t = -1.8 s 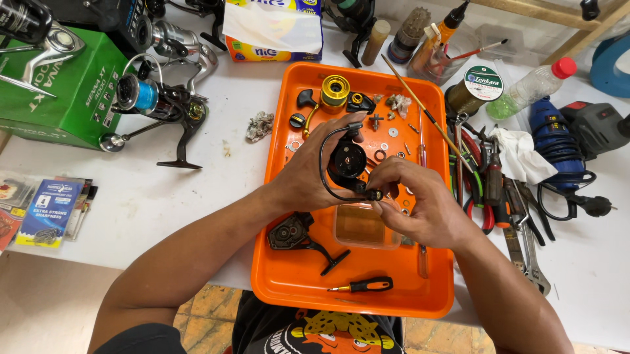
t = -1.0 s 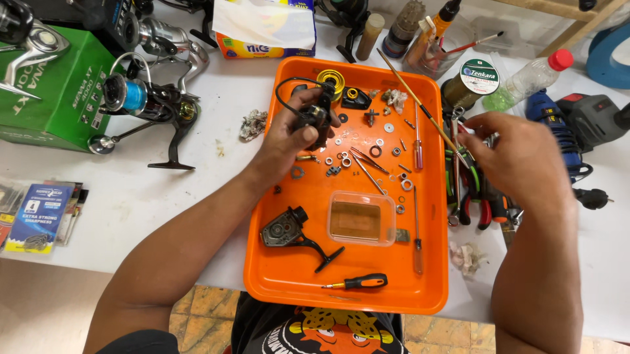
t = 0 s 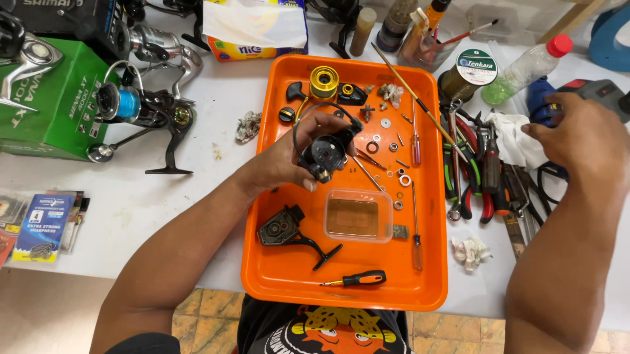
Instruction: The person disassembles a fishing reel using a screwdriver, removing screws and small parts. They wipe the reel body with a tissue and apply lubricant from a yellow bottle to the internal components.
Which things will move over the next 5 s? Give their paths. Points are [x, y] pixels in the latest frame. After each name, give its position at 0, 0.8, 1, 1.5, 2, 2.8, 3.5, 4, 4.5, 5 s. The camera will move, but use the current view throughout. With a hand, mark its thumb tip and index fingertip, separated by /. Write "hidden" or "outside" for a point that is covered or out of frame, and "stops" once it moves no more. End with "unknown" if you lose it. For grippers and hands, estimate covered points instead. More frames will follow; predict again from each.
black reel rotor with bail wire: [325, 154] [327, 161] [333, 163] [338, 174] [334, 178] [337, 185] [339, 184] [344, 185] [337, 177] [329, 151]
crumpled stained tissue wad: [471, 252] [471, 252] [471, 252] [473, 255] [329, 177] [336, 182] [350, 186] [355, 190] [356, 180] [419, 147]
left hand: [318, 187]/[346, 128] [314, 195]/[350, 139] [311, 191]/[359, 143] [318, 206]/[365, 155] [344, 225]/[364, 143] [352, 231]/[362, 150] [358, 224]/[357, 143] [364, 216]/[357, 144] [360, 213]/[353, 136] [354, 180]/[331, 98]
right hand: [526, 129]/[550, 103] [536, 118]/[559, 98] [513, 153]/[519, 134] [468, 258]/[472, 254] [349, 171]/[353, 158] [346, 178]/[347, 179] [359, 182]/[362, 184] [358, 196]/[372, 199] [362, 182]/[364, 173] [421, 150]/[412, 131]

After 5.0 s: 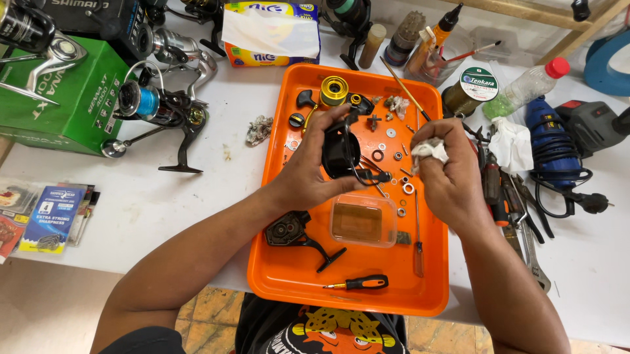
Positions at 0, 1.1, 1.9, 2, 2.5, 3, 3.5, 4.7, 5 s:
crumpled stained tissue wad: [429, 152] [482, 148] stops
left hand: [364, 183]/[345, 104] [363, 170]/[351, 116] [365, 171]/[340, 103] [365, 171]/[341, 103] [366, 176]/[342, 101] [362, 165]/[335, 99] [364, 178]/[341, 107] [365, 174]/[352, 109] [354, 175]/[347, 107]
right hand: [429, 156]/[420, 138] [378, 167]/[380, 167] [364, 173]/[378, 153] [365, 170]/[381, 143] [397, 142]/[393, 135] [374, 173]/[392, 135] [394, 154]/[398, 146] [367, 180]/[392, 130] [400, 135]/[397, 129]

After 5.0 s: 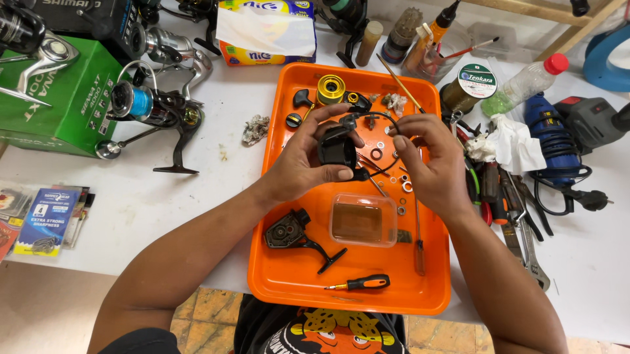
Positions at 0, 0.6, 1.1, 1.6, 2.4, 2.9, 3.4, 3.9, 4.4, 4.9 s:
black reel rotor with bail wire: [339, 150] [334, 138] [341, 153] [334, 137] [324, 128] [317, 119] [320, 118] [314, 109] [342, 143] [353, 168]
yellow lubricant bottle with black nozzle: [436, 32] [436, 32] [436, 32] [436, 32] [437, 31] [439, 30] [466, 111] [504, 224] [487, 247] [485, 244]
left hand: [352, 176]/[344, 108] [356, 162]/[336, 101] [354, 184]/[347, 111] [347, 157]/[338, 111] [332, 139]/[330, 107] [325, 129]/[320, 99] [326, 127]/[323, 96] [322, 118]/[315, 88] [347, 168]/[336, 118] [350, 194]/[361, 139]
right hand: [397, 135]/[395, 130] [374, 211]/[386, 166] [395, 137]/[390, 136] [410, 160]/[399, 150] [433, 25]/[457, 23] [440, 19]/[464, 16] unknown

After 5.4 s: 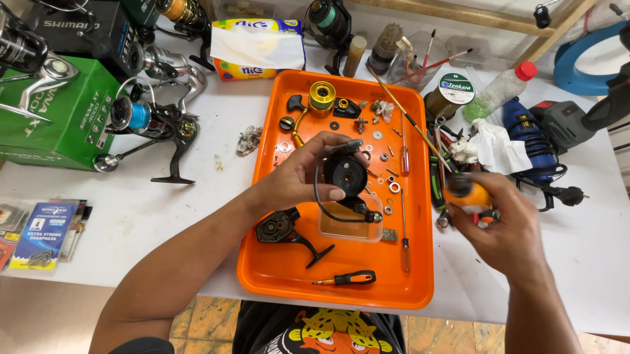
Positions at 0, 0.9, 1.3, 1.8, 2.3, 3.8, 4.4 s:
yellow lubricant bottle with black nozzle: [467, 194] [411, 155] [407, 152] [408, 151] [408, 149] [414, 182] [410, 184]
left hand: [341, 195]/[353, 150] [342, 197]/[351, 154] [341, 196]/[352, 154] [341, 195]/[351, 155] [341, 193]/[351, 153] [335, 185]/[346, 142] [334, 184]/[345, 140]
right hand: [451, 208]/[464, 183] [434, 164]/[425, 139] [434, 157]/[425, 135] [437, 154]/[429, 133] [444, 152]/[429, 131] [434, 186]/[428, 166] [437, 185]/[424, 166]

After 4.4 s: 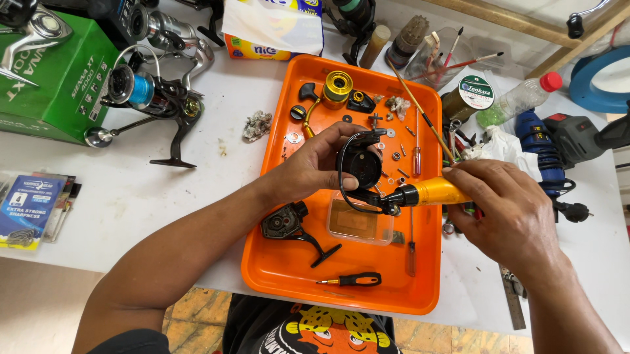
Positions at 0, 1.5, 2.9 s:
black reel rotor with bail wire: [361, 167] [351, 152] [348, 141]
yellow lubricant bottle with black nozzle: [436, 192] [490, 211] [541, 80]
left hand: [354, 184]/[368, 138] [354, 172]/[338, 136] [353, 162]/[351, 124]
right hand: [457, 193]/[448, 173] [469, 224]/[477, 213] [515, 87]/[539, 84]

